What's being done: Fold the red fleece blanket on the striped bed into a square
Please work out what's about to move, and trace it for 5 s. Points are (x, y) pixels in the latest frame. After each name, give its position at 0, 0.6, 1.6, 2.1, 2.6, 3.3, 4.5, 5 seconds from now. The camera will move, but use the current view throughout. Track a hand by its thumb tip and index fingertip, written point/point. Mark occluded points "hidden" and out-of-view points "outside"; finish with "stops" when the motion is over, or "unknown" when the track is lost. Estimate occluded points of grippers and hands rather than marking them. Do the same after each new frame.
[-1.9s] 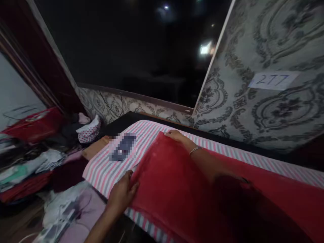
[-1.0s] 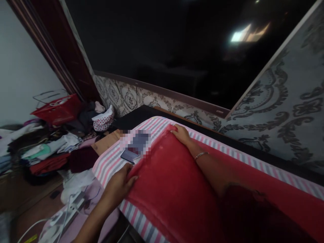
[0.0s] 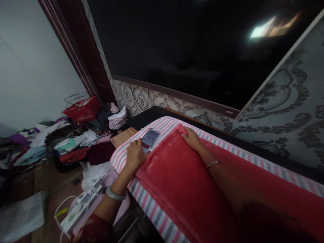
red fleece blanket: (223, 196) (222, 196) (222, 192) (218, 193) (210, 184) (255, 208) outside outside
dark blue smartphone: (149, 140) (147, 140) (143, 130) stops
left hand: (147, 150)/(142, 140) (141, 149)/(141, 137) (141, 139)/(137, 129) (149, 160)/(145, 164) (140, 150)/(137, 151) (144, 155)/(139, 151) (170, 165)/(165, 166) (293, 223)/(293, 198)
right hand: (182, 134)/(182, 127) (182, 134)/(182, 128) (182, 134)/(182, 128) (180, 130)/(182, 130) (176, 121)/(176, 119) (183, 190)/(179, 184) outside unknown

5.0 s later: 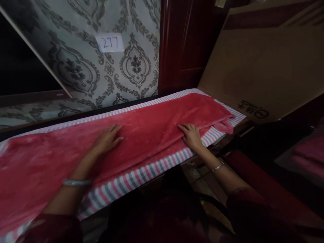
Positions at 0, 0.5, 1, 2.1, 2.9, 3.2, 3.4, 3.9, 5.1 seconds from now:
red fleece blanket: (134, 138) (140, 136) (141, 130) (134, 136) (137, 143) (140, 140) (139, 140) (139, 142) (141, 138)
left hand: (121, 137)/(121, 127) (126, 137)/(125, 128) (144, 143)/(144, 136) (153, 154)/(157, 150) (113, 116)/(115, 117) (105, 114)/(105, 122) (105, 116)/(103, 122) (104, 117)/(102, 122) (33, 135)/(31, 145)
right hand: (184, 134)/(177, 126) (194, 138)/(187, 132) (186, 141)/(181, 132) (177, 142)/(175, 141) (147, 115)/(143, 109) (152, 104)/(152, 105) (152, 105)/(154, 107) (154, 105)/(155, 108) (156, 109)/(159, 111)

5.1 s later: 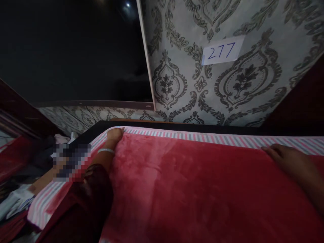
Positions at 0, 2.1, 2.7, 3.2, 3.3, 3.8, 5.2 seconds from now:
red fleece blanket: (218, 189) (238, 189) (286, 188) (264, 175) (264, 173) (251, 171) (274, 209)
left hand: (125, 127)/(121, 134) (218, 154)/(216, 144) outside outside outside outside unknown

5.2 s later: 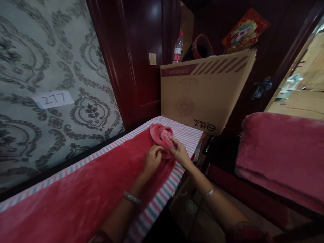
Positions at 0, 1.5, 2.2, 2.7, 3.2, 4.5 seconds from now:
red fleece blanket: (104, 186) (109, 194) (96, 208) (123, 177) (116, 170) (126, 165)
left hand: (159, 151)/(165, 149) (113, 137)/(111, 135) unknown
right hand: (167, 148)/(166, 137) (166, 178)/(156, 175) (174, 169)/(164, 165) (190, 111)/(189, 110) (196, 129)/(197, 129) (199, 131)/(199, 129)

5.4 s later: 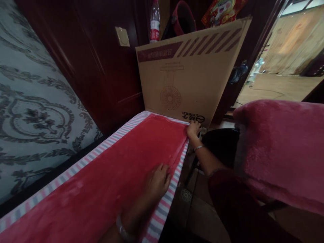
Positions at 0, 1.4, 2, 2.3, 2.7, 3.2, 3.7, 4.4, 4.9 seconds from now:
red fleece blanket: (104, 189) (123, 187) (127, 183) (125, 182) (113, 185) (106, 190) (96, 193) (82, 226) (82, 226)
left hand: (166, 172)/(169, 170) (153, 182)/(153, 164) (153, 184)/(152, 163) (152, 180)/(152, 162) (155, 181)/(161, 166) (166, 180)/(165, 177) (167, 178)/(167, 180) (130, 217)/(128, 193) outside
right hand: (186, 124)/(188, 121) (151, 115)/(153, 115) (158, 117)/(162, 120) (162, 119)/(164, 121) (177, 123)/(180, 123) (180, 123)/(185, 124) unknown

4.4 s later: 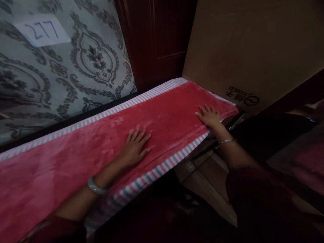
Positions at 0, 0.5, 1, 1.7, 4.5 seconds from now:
red fleece blanket: (116, 145) (116, 145) (116, 145) (118, 150) (151, 131)
left hand: (150, 150)/(150, 136) (140, 186)/(143, 166) (101, 206)/(102, 189) (94, 203)/(102, 198) outside
right hand: (194, 113)/(198, 106) (171, 146)/(169, 134) (161, 163)/(155, 154) (162, 160)/(156, 159) (151, 148)/(149, 136)

